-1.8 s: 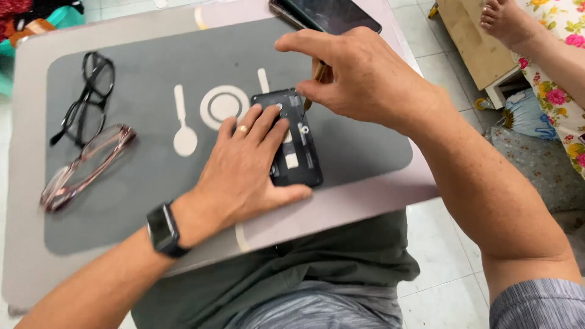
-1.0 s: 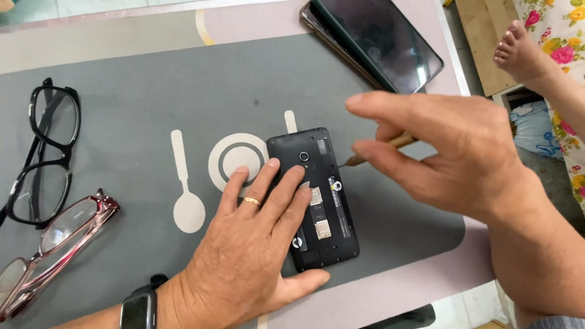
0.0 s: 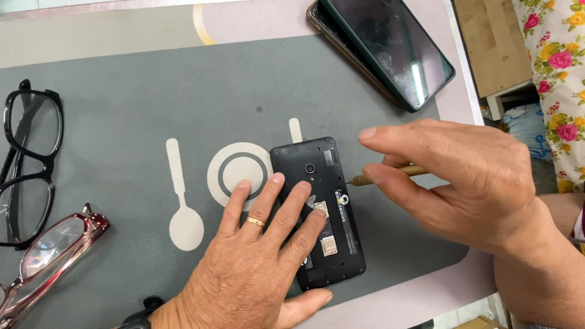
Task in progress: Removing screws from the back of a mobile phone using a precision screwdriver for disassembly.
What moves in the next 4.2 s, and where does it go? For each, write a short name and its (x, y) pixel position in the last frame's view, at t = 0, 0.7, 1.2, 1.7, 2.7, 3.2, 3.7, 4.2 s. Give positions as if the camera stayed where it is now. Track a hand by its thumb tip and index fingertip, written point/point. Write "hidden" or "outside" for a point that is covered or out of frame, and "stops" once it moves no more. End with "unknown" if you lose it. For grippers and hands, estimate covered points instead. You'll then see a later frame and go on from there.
brass precision screwdriver: (405, 171) (351, 186) (373, 184) (398, 181) (369, 180) (356, 179) (358, 180) (348, 180)
left hand: (326, 294)/(322, 214) (326, 292)/(325, 216) (337, 293)/(322, 217) (320, 236)/(320, 217) (331, 289)/(323, 218) (336, 285)/(321, 218) stops
right hand: (370, 160)/(366, 137) (358, 190)/(362, 173) (376, 191)/(341, 182) (367, 204)/(350, 187) (374, 195)/(353, 174) (371, 177)/(362, 164) (361, 196)/(363, 155) (371, 185)/(356, 164)

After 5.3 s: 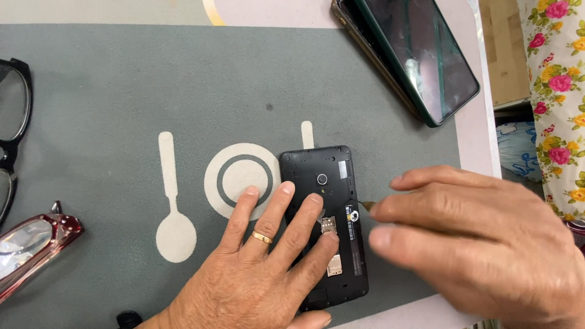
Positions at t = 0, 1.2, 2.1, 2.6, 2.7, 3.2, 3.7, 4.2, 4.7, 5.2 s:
brass precision screwdriver: (369, 207) (374, 210) (383, 211) (376, 207) (373, 205) (364, 203) (374, 205) (383, 208) (376, 207) (381, 207)
right hand: (395, 243)/(374, 232) (398, 228)/(381, 219) (425, 215)/(386, 219) (408, 225)/(387, 215) (379, 224)/(391, 195) (406, 230)/(388, 217) (394, 217)/(395, 205) (405, 228)/(391, 216) (400, 222)/(390, 203) (394, 211)/(395, 189)

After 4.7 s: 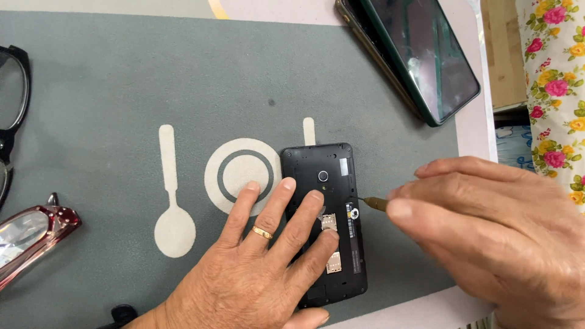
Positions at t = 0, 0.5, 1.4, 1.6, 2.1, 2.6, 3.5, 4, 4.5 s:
brass precision screwdriver: (380, 205) (385, 204) (420, 222) (383, 204) (381, 203) (379, 203) (394, 203) (383, 203) (384, 203)
right hand: (403, 220)/(395, 200) (399, 209)/(400, 187) (400, 251)/(383, 238) (404, 214)/(396, 210) (419, 243)/(390, 236) (405, 222)/(398, 211) (423, 205)/(404, 185) (409, 206)/(402, 198) (396, 216)/(400, 191)

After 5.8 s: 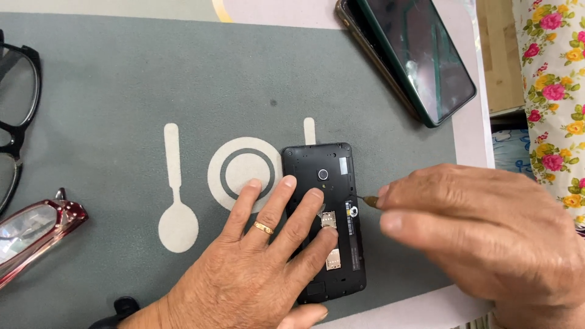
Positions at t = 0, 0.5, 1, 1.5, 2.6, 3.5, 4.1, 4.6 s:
brass precision screwdriver: (373, 201) (378, 202) (401, 214) (404, 204) (377, 202) (431, 239) (380, 204) (415, 234)
right hand: (410, 224)/(388, 217) (402, 206)/(399, 193) (403, 235)/(384, 223) (396, 208)/(419, 207) (407, 220)/(388, 210) (409, 249)/(378, 251) (382, 231)/(398, 196) (413, 250)/(380, 247)

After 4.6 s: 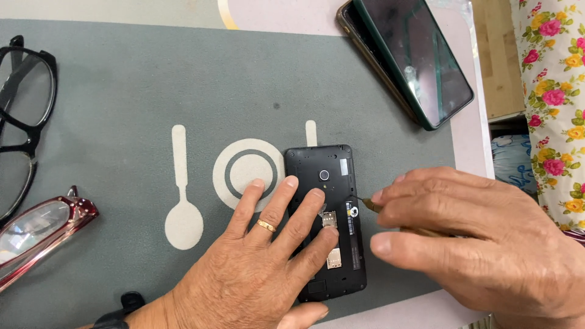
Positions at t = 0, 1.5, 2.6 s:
brass precision screwdriver: (411, 229) (378, 200) (374, 202)
right hand: (409, 244)/(377, 241) (392, 215)/(392, 190) (408, 222)/(389, 207)

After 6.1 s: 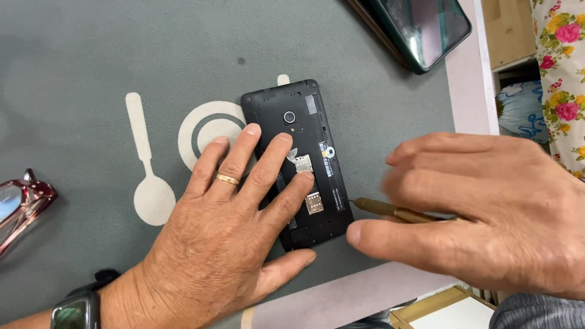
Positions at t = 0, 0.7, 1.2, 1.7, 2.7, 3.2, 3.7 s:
black phone with back cover off: (298, 164) (309, 177) (313, 144) (325, 127) (329, 129) stops
left hand: (311, 256)/(306, 180) (312, 260)/(311, 186) (299, 221)/(309, 154) (307, 207)/(307, 143) (116, 328)/(121, 325) unknown
right hand: (393, 235)/(356, 229) (380, 211)/(370, 195) (375, 177)/(355, 171) (413, 145)/(376, 146) (384, 152)/(358, 163) (354, 159)/(330, 182) (402, 159)/(382, 181)

